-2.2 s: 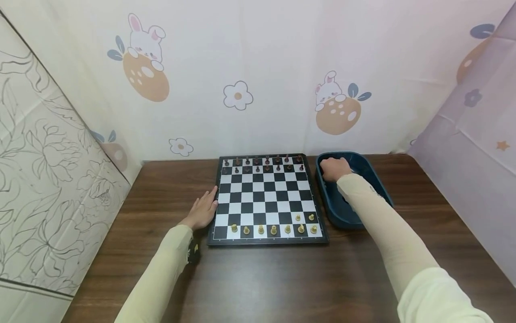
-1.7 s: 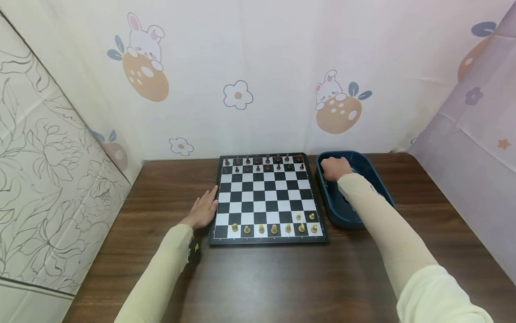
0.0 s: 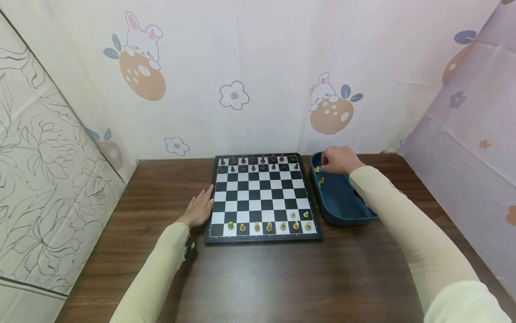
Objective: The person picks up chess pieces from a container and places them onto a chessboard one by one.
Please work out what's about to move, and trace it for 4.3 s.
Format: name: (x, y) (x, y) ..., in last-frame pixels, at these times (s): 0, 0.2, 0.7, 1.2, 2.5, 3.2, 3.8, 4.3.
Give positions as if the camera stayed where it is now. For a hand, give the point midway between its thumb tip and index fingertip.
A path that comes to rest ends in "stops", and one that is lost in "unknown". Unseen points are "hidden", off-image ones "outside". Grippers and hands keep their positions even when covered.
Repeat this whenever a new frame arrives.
gold chess pawn: hidden hidden (305, 175) (292, 190) (280, 214) stops
right hand: (331, 168) (329, 167) (315, 174) (300, 189) (289, 213) (311, 183) (332, 175) (330, 177)

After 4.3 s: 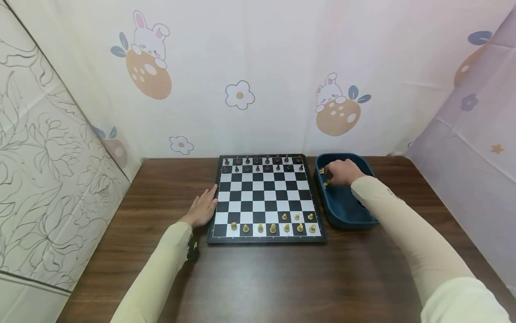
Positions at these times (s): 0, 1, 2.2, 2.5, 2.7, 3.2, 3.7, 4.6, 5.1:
gold chess pawn: (327, 183) (328, 181) (305, 181) (290, 191) (281, 198) (272, 212) (273, 213) stops
right hand: (336, 179) (337, 180) (312, 185) (297, 195) (288, 202) (278, 216) (278, 216) (331, 171) (335, 168)

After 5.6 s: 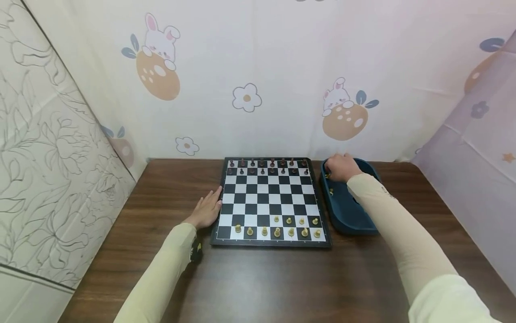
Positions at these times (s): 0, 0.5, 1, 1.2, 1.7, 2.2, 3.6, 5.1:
gold chess pawn: (328, 174) hidden hidden hidden (330, 174) (333, 174) (289, 189) (263, 218)
right hand: (339, 174) (340, 175) (338, 176) (338, 176) (340, 178) (343, 175) (294, 193) (271, 221)

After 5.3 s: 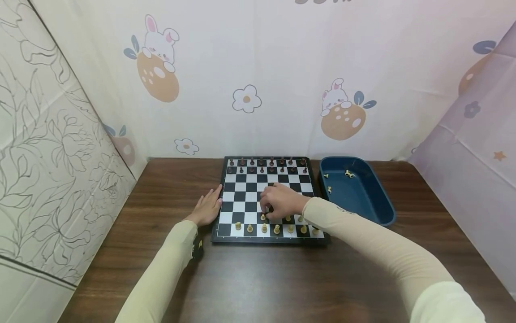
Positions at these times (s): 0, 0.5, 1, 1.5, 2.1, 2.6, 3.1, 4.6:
gold chess pawn: (326, 175) (326, 175) (326, 175) (326, 175) (326, 175) hidden hidden (333, 168)
right hand: (273, 217) (292, 201) (320, 186) (338, 179) (337, 178) (339, 179) (338, 178) (343, 168)

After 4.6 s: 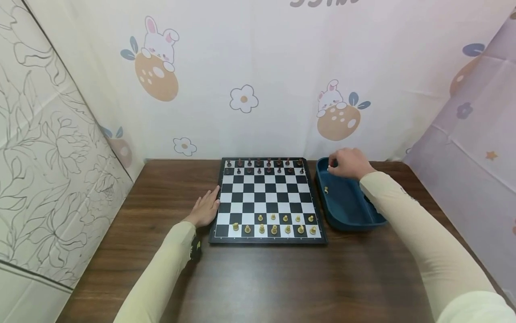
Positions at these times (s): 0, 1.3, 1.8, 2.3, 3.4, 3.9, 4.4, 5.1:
gold chess pawn: (330, 168) (285, 184) (267, 194) (251, 210) (249, 218) stops
right hand: (339, 168) (292, 184) (275, 194) (259, 210) (268, 211) (305, 189) (333, 174) (353, 173)

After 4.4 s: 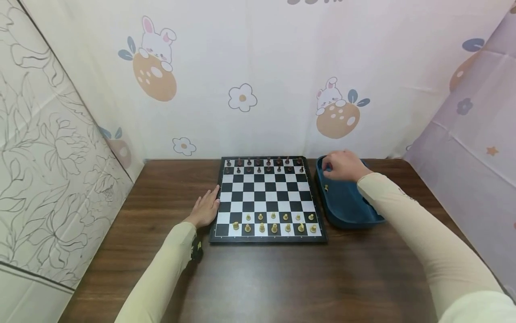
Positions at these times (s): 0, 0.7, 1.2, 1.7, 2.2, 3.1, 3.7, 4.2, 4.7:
gold chess pawn: hidden hidden hidden hidden hidden (326, 166) (307, 172) (291, 179) (263, 192)
right hand: (333, 172) (353, 171) (351, 173) (351, 172) (349, 172) (336, 167) (317, 172) (299, 179) (270, 194)

